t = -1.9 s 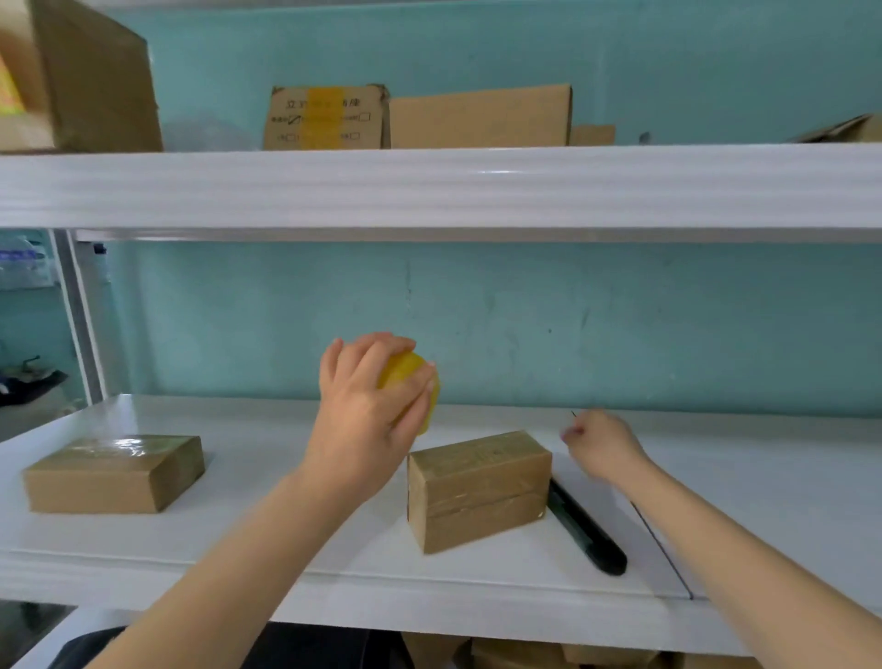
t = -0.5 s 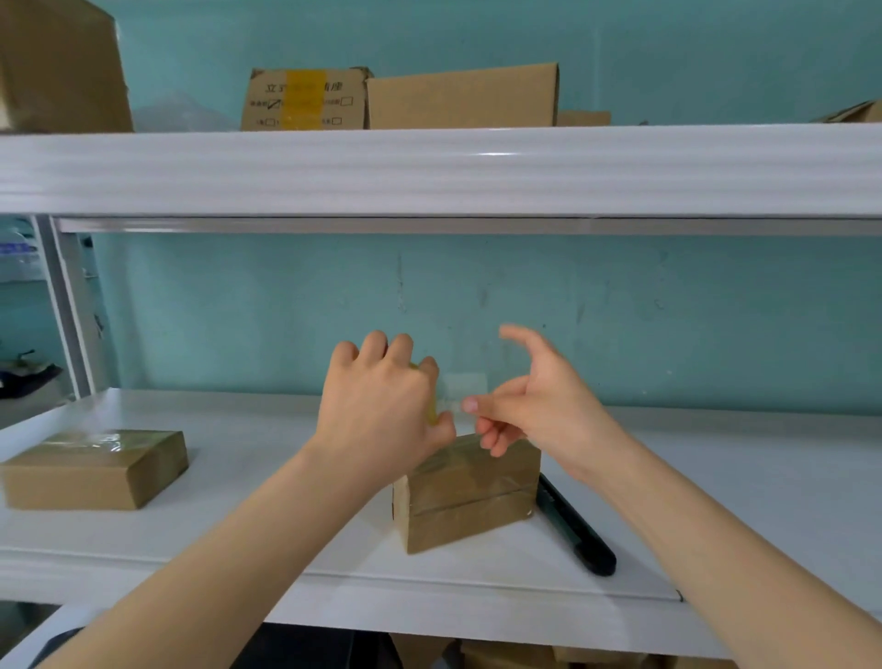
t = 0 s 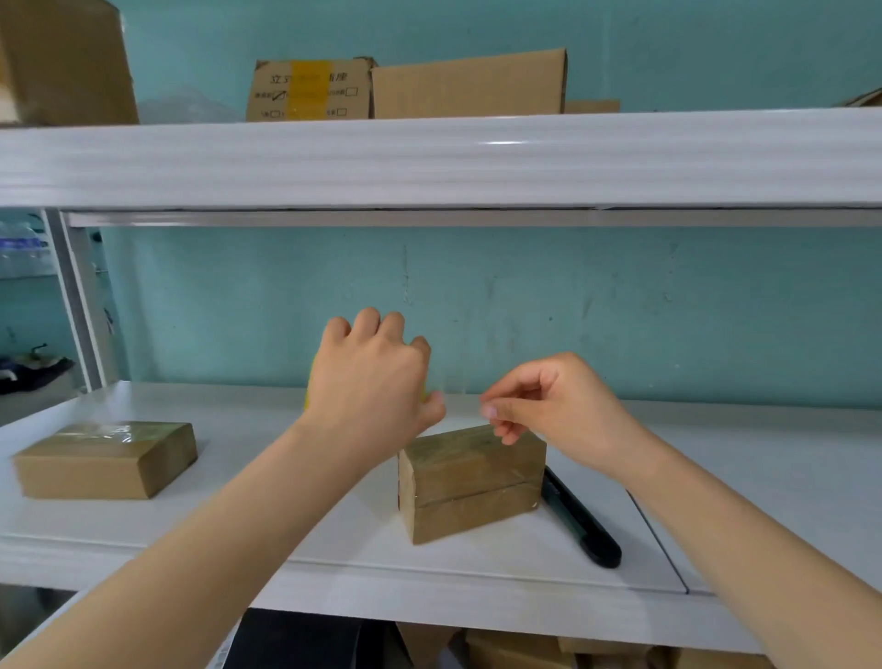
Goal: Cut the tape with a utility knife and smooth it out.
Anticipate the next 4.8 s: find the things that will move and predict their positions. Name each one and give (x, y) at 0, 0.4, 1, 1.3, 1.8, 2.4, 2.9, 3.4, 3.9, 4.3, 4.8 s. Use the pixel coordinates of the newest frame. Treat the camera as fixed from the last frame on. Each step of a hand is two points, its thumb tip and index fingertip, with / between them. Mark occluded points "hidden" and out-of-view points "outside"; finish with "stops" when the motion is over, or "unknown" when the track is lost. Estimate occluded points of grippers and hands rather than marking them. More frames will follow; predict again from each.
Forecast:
yellowish roll of clear tape: (432, 393) (429, 392) (416, 392) (416, 391) (420, 391) (421, 394) (417, 401) (408, 408) (408, 409) (400, 408) (408, 417)
left hand: (421, 408)/(386, 389) (447, 405)/(410, 388) (439, 406)/(401, 384) (441, 407)/(409, 382) (463, 404)/(419, 380) (468, 425)/(436, 370) (468, 448)/(445, 353) (472, 444)/(434, 363) (454, 464)/(439, 358) (447, 462)/(434, 352) (458, 465)/(439, 370)
right hand: (482, 410)/(482, 409) (453, 390)/(459, 341) (454, 415)/(442, 375) (455, 400)/(450, 368) (447, 419)/(437, 367) (446, 420)/(439, 376) (445, 404)/(434, 388) (433, 429)/(428, 370) (434, 438)/(426, 384) (447, 396)/(442, 400) (451, 462)/(437, 423)

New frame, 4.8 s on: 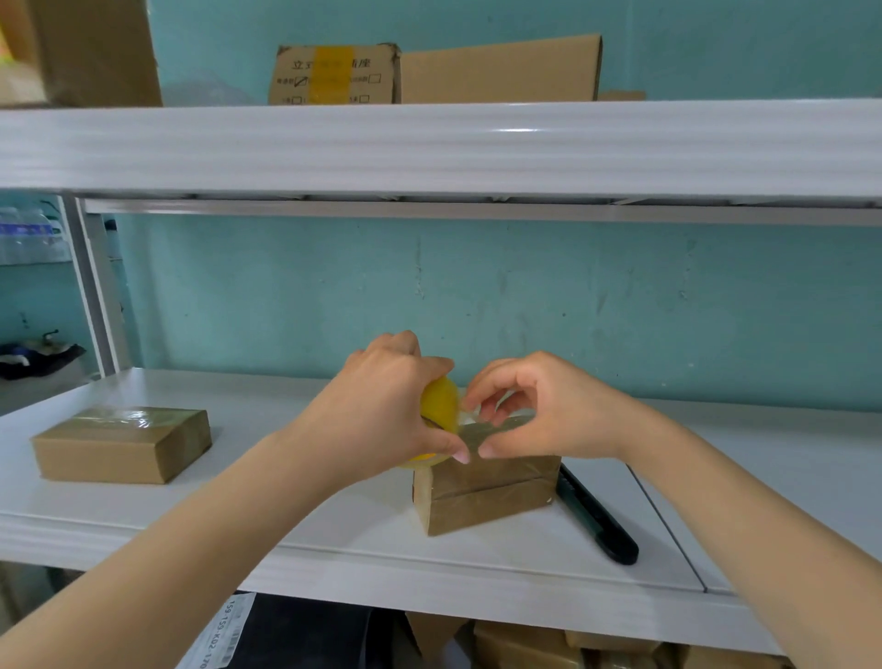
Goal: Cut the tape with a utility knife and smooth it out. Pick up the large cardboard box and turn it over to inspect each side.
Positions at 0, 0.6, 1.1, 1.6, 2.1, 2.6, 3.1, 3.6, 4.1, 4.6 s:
yellowish roll of clear tape: (437, 407) (438, 395) (420, 428) (413, 438) (344, 449) (344, 486) (339, 479) (339, 479) hidden hidden
small taped cardboard box: (487, 484) (487, 484) (487, 484) (487, 484) (487, 484) (490, 477) (494, 469) (498, 469) (498, 469) hidden
left hand: (479, 457)/(459, 362) (425, 477)/(416, 393) (385, 428)/(433, 330) (426, 393)/(461, 311) (347, 440)/(333, 392) (338, 463)/(342, 464) (440, 432)/(425, 413) (431, 372)/(426, 347) (830, 364)/(870, 351) outside
right hand: (473, 455)/(459, 415) (477, 379)/(480, 372) (461, 419)/(452, 380) (455, 392)/(483, 399) (468, 469)/(457, 388) (489, 480)/(476, 419) (491, 466)/(490, 408) (547, 382)/(542, 374) outside outside

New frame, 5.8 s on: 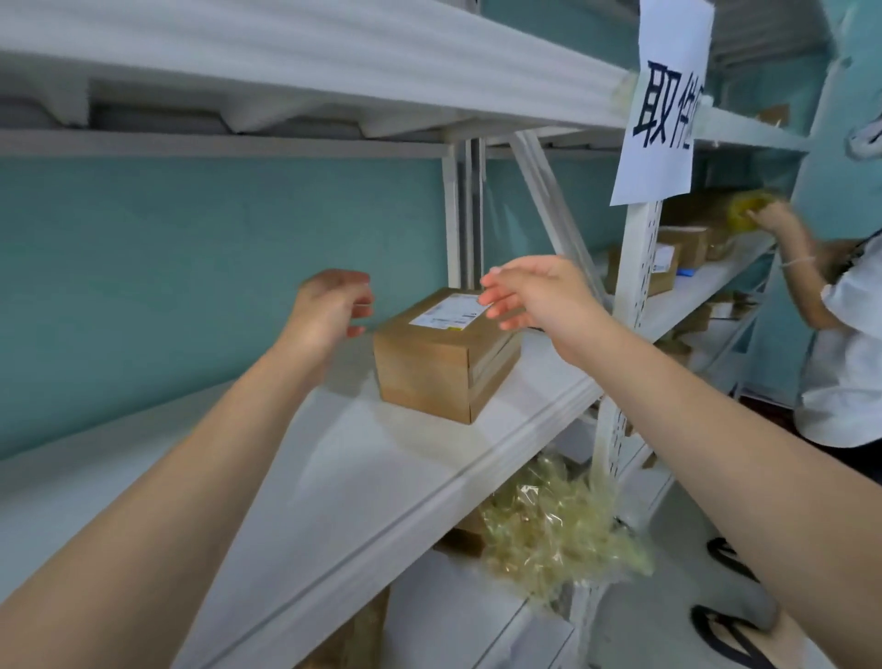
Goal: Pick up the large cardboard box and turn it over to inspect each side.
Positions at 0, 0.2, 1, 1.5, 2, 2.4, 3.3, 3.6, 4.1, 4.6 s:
large cardboard box with white label: (448, 353) (448, 353) (417, 309) (371, 335) (333, 291) (315, 315) (338, 330) (263, 393) (298, 417) (312, 412)
left hand: (366, 283)/(373, 278) (372, 282)/(372, 278) (382, 298)/(350, 294) (344, 290)/(306, 260) (290, 257)/(239, 298) (266, 310)/(275, 326) (336, 275)/(245, 288) (200, 304)/(137, 367) (141, 314)/(18, 337) (213, 349)/(244, 352)
right hand: (492, 274)/(482, 284) (485, 249)/(481, 260) (451, 267)/(437, 277) (428, 291)/(375, 266) (381, 270)/(351, 275) (367, 284)/(343, 287) (354, 294)/(337, 301) (264, 306)/(255, 315) (292, 329)/(256, 309) (346, 282)/(322, 316)

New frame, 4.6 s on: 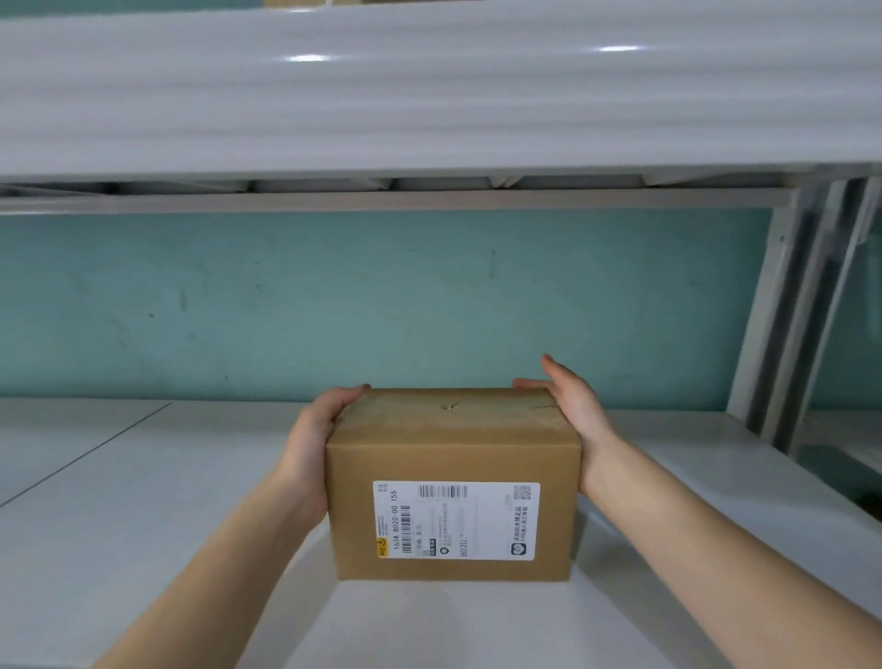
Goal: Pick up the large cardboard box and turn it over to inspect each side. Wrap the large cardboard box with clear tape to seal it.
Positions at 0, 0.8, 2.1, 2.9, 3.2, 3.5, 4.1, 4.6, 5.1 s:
yellowish roll of clear tape: hidden outside outside outside outside outside outside (96, 412) (254, 369)
black utility knife: outside outside outside outside outside outside outside (500, 588) (691, 522)
left hand: (370, 392)/(393, 404) outside outside outside outside outside outside (123, 429)/(132, 405) (276, 382)/(264, 370)
right hand: (537, 358)/(504, 386) (240, 283)/(235, 291) outside outside outside outside outside (443, 637)/(515, 653) (680, 545)/(717, 572)

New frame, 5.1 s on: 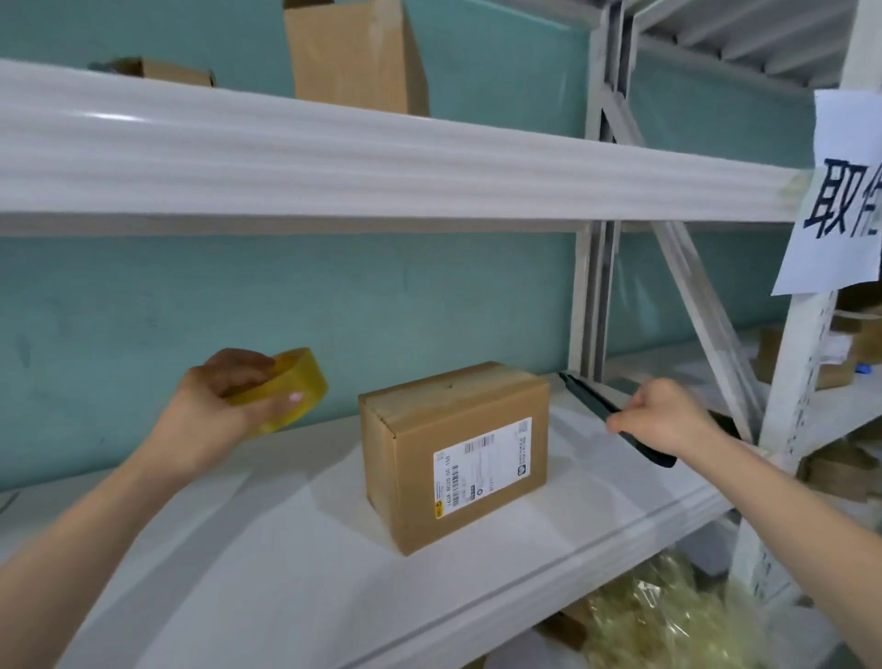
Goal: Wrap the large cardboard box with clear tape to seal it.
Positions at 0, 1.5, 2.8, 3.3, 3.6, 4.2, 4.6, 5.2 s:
yellowish roll of clear tape: (280, 390) (436, 435) (327, 462) (263, 442) (232, 382) (245, 392) (254, 412) (244, 414)
black utility knife: (613, 417) hidden (603, 451) stops
left hand: (301, 398)/(286, 390) (466, 472)/(391, 485) (391, 527)/(340, 502) (338, 478)/(316, 452) (281, 330)/(282, 338) (351, 393)/(230, 287) (300, 383)/(281, 418) (287, 357)/(261, 398)
right hand: (612, 430)/(639, 432) (464, 378)/(464, 376) (509, 316)/(510, 317) (470, 386)/(468, 398) (461, 379)/(475, 397) (454, 425)/(455, 416) (463, 399)/(465, 392) (503, 358)/(516, 356)

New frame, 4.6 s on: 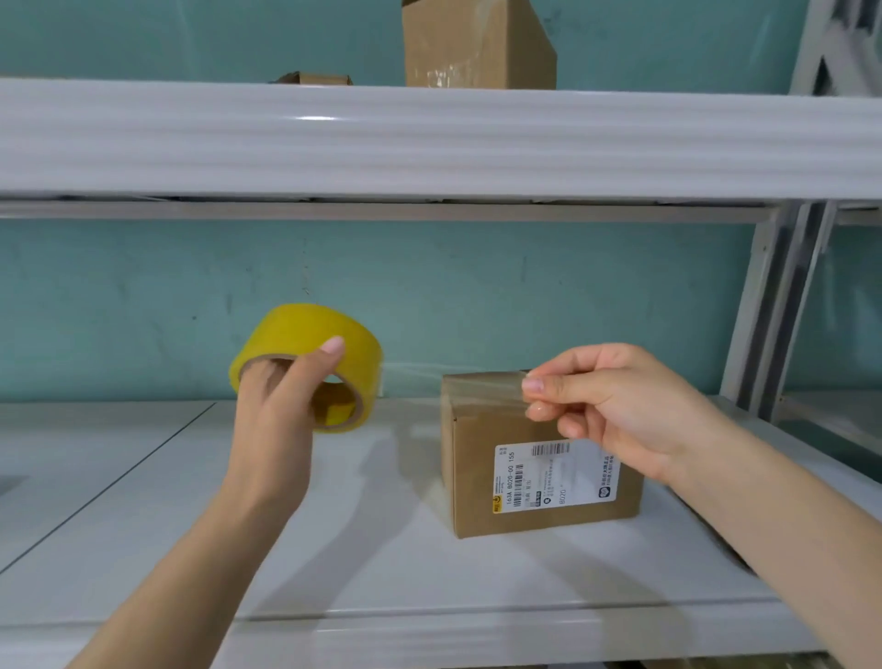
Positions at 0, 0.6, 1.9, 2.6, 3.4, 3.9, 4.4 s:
yellowish roll of clear tape: (307, 364) (322, 369) (454, 325) (298, 362) (317, 332) (359, 369) (365, 402)
left hand: (346, 346)/(330, 374) (356, 325)/(345, 360) (444, 259)/(455, 271) (270, 285)/(301, 288) (361, 304)/(384, 328) (418, 350)/(403, 392) (430, 394)/(414, 425)
right hand: (518, 394)/(522, 387) (583, 360)/(597, 359) (491, 458)/(470, 425) (425, 429)/(410, 445) (593, 326)/(595, 332) (653, 361)/(657, 367) (633, 401)/(645, 405)

